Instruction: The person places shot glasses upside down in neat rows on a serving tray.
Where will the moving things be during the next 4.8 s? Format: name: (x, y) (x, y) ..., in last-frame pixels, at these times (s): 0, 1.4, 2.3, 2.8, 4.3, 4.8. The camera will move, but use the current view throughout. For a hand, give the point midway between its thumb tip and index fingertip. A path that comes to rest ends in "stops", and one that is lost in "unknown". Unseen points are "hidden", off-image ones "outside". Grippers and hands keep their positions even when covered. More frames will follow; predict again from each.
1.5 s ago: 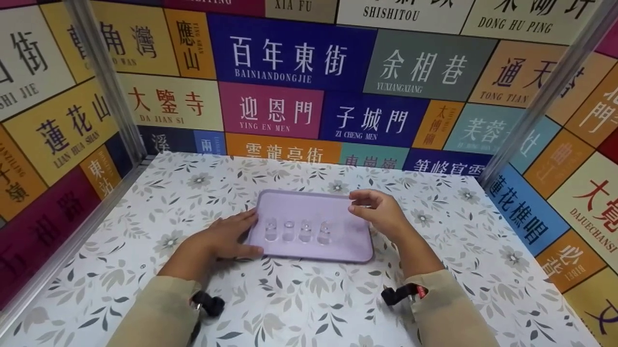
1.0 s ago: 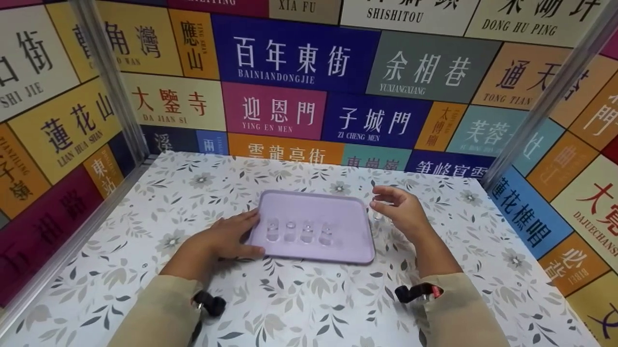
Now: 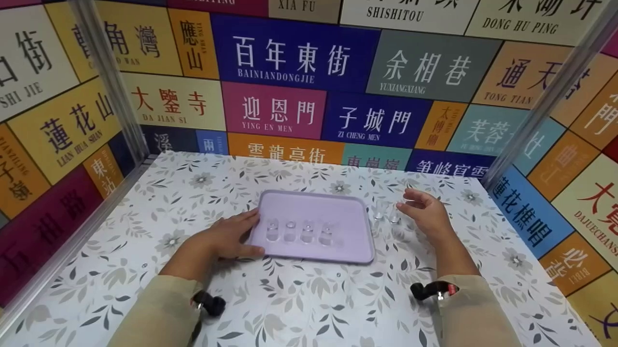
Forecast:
clear shot glass: (394, 214) (394, 214) (398, 202) (398, 189) (382, 194) (367, 201)
right hand: (405, 193) (399, 211) (402, 195) (402, 188) (390, 180) (370, 192)

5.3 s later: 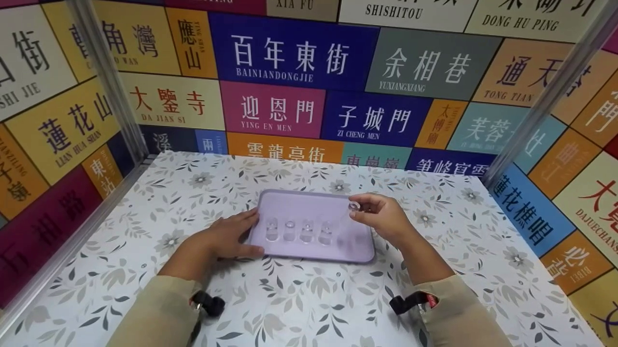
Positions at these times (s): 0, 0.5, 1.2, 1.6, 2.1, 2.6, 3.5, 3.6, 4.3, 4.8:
clear shot glass: (353, 212) (343, 232) (342, 236) stops
right hand: (355, 204) (347, 223) (346, 227) (353, 217) (366, 208) (384, 199) (389, 200) (388, 201) (382, 209) (381, 206)

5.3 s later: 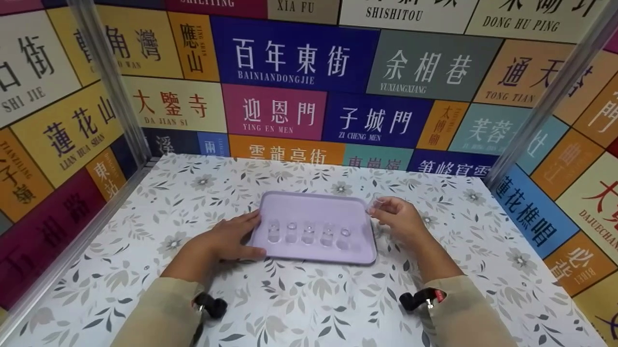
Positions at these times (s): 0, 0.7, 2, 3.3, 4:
clear shot glass: (373, 211) (371, 213) (367, 219) (359, 239) (359, 239)
right hand: (378, 203) (378, 205) (371, 209) (366, 224) (376, 219)

